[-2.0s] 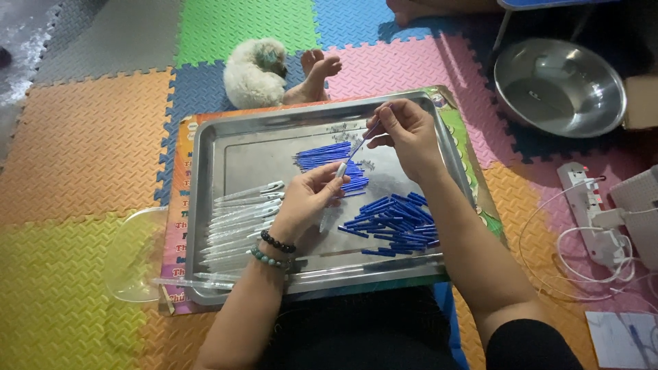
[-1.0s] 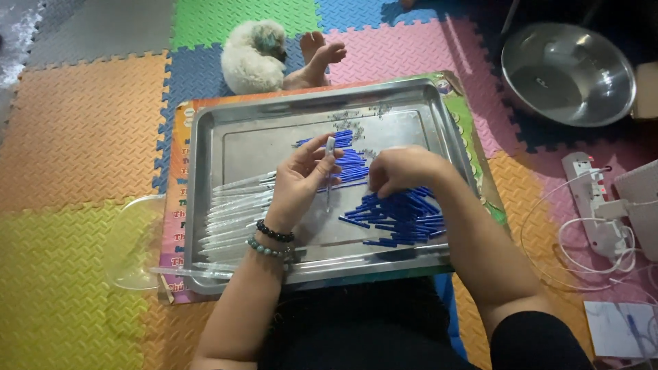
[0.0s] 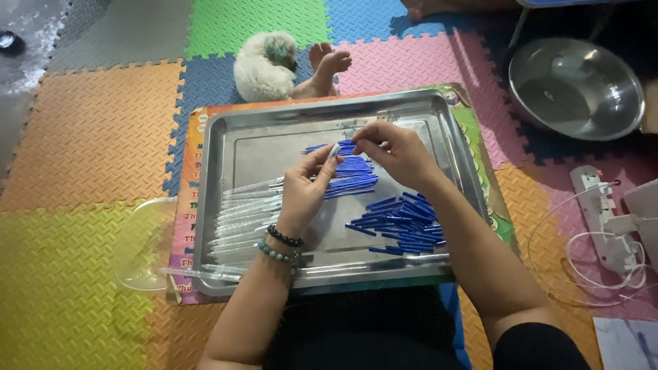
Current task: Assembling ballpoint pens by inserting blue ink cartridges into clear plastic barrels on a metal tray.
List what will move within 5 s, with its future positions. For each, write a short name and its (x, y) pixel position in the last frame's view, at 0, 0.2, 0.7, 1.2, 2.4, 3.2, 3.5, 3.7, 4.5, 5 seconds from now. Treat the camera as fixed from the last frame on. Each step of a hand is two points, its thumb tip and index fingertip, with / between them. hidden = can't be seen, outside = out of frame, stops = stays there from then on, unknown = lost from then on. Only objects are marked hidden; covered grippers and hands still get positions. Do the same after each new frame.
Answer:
clear pen barrel with white clip: (328, 169) (331, 168) (340, 171) (342, 171) (338, 175) (342, 174) stops
left hand: (334, 161)/(335, 144) (337, 163)/(339, 145) (345, 174)/(347, 146) (349, 172)/(348, 156) (349, 175)/(345, 151) (347, 174)/(346, 151) (348, 175)/(347, 150) (349, 176)/(346, 150) (346, 181)/(347, 150) (348, 184)/(350, 153)
right hand: (360, 144)/(356, 139) (357, 147)/(356, 145) (368, 126)/(366, 120) (366, 125)/(367, 119) (358, 138)/(365, 147) (361, 141)/(356, 139) (362, 139)/(355, 138) (360, 140)/(355, 138) (363, 138)/(361, 137) (360, 138)/(363, 143)

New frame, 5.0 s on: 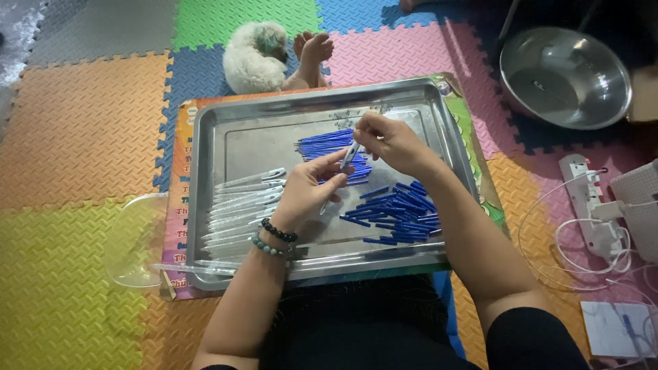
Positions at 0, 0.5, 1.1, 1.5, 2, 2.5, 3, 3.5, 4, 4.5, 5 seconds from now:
clear pen barrel with white clip: (340, 173) (341, 173) (337, 175) (339, 172) (341, 172) (344, 171) (513, 83) (527, 86) (546, 90) stops
clear pen barrel with white clip: hidden hidden hidden hidden hidden hidden hidden hidden (299, 160) (320, 160) (324, 163)
left hand: (345, 179)/(346, 148) (346, 180)/(348, 150) (345, 176)/(346, 157) (346, 177)/(347, 159) (347, 178)/(348, 162) (348, 178)/(349, 161) (314, 164)/(322, 144) (269, 179)/(272, 179) (294, 156)/(303, 129) (321, 152)/(317, 131) (328, 156)/(324, 135)
right hand: (356, 133)/(359, 138) (352, 129)/(364, 149) (359, 130)/(358, 134) (359, 127)/(361, 134) (359, 133)/(366, 143) (360, 129)/(363, 141) (565, 68)/(557, 71) (488, 74)/(490, 71) (363, 172)/(361, 169) (373, 132)/(376, 138) (384, 116)/(384, 110)

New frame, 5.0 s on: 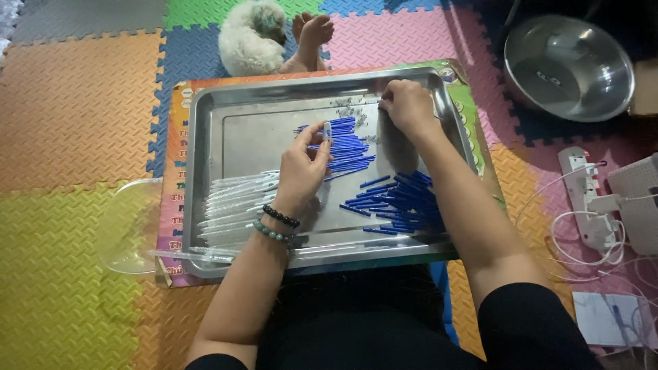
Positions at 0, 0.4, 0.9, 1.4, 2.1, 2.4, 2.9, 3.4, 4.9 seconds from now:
clear pen barrel with white clip: (325, 150) (329, 151) (331, 153) (332, 153) (342, 156) (344, 157) (344, 160) (328, 160) (332, 152)
short blue pen plunger: hidden hidden hidden hidden hidden hidden hidden (373, 181) (357, 122)
left hand: (329, 143)/(325, 122) (330, 146)/(328, 124) (332, 148)/(335, 124) (339, 154)/(339, 127) (345, 153)/(351, 133) (346, 154)/(353, 134) (345, 153)/(352, 131) (331, 141)/(335, 120) (334, 147)/(341, 130)
right hand: (386, 104)/(386, 98) (383, 106)/(380, 98) (351, 115)/(354, 112) (345, 123)/(340, 119) (387, 79)/(392, 65) (390, 77)/(391, 66) (373, 90)/(370, 83) (383, 180)/(377, 172) (371, 116)/(369, 109)

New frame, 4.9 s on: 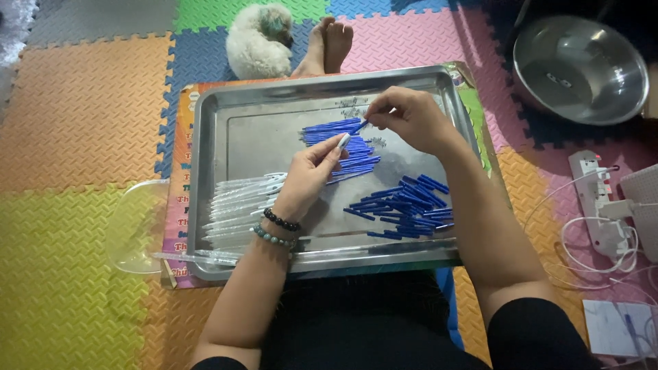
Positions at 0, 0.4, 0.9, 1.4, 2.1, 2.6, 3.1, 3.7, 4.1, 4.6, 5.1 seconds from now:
clear pen barrel with white clip: (333, 157) (336, 159) (345, 174) (343, 176) (344, 179) (351, 165) (551, 48) (572, 75) hidden hidden hidden
left hand: (336, 151)/(343, 134) (339, 154)/(346, 136) (347, 158)/(352, 141) (344, 155)/(349, 142) (342, 157)/(349, 145) (338, 149)/(350, 142) (287, 161)/(288, 157) (290, 184)/(290, 180) (288, 176)/(292, 175) (291, 168)/(290, 154) (246, 258)/(255, 204)
right hand: (373, 120)/(371, 114) (369, 124)/(365, 119) (358, 112)/(358, 101) (349, 124)/(347, 125) (348, 130)/(352, 133) (357, 119)/(359, 123) (605, 48)/(593, 52) (419, 121)/(412, 108) (381, 142)/(381, 140) (375, 148)/(376, 145) (382, 146)/(380, 140)

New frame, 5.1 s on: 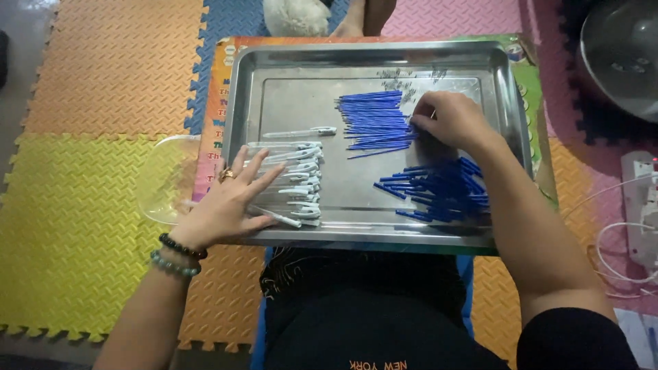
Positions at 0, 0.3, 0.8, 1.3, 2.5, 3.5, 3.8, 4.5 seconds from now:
clear pen barrel with white clip: (262, 213) (264, 199) (266, 178) (268, 157) (392, 99) (394, 111) (363, 102) (381, 133)
thin blue ink cartridge: hidden hidden hidden hidden hidden hidden (389, 137) (449, 76)
bunch of clear pen barrels: (280, 183) (293, 149) (315, 103) stops
left hand: (270, 220)/(284, 167) (305, 186)/(310, 144) (329, 136)/(329, 77) (272, 161)/(270, 155) (408, 106)/(403, 102) (400, 114)/(404, 92) (366, 89)/(375, 76) (386, 126)/(401, 95)
right hand: (420, 122)/(419, 115) (422, 121)/(420, 114) (422, 118)/(422, 111) (429, 109)/(428, 102) (420, 87)/(423, 83) (420, 85)/(422, 84) (411, 149)/(415, 138) (502, 47)/(502, 50)

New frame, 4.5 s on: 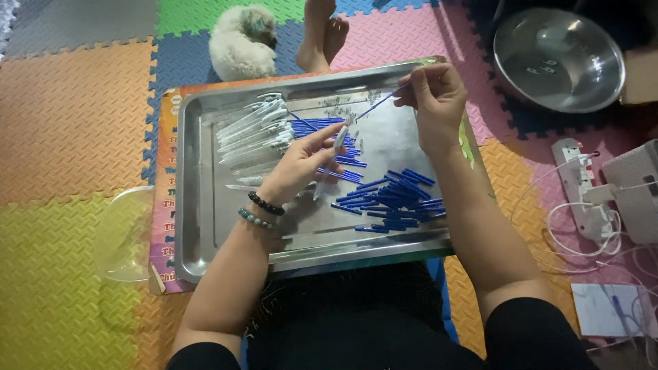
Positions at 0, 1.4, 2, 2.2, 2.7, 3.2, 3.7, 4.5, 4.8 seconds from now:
thin blue ink cartridge: (379, 102) (330, 161) hidden hidden hidden hidden hidden hidden hidden
short blue pen plunger: hidden (374, 178) (367, 106) (360, 125) (361, 128) (360, 122) stops
left hand: (334, 152)/(344, 122) (329, 138)/(335, 106) (334, 152)/(343, 131) (335, 155)/(344, 134) (339, 160)/(350, 138) stops
right hand: (417, 73)/(420, 75) (377, 177)/(377, 169) (382, 107)/(378, 101) (371, 117)/(368, 116) (368, 113)/(371, 100) (364, 108)/(364, 101) (364, 107)/(361, 101) (370, 108)/(364, 106) (371, 106)/(362, 106)

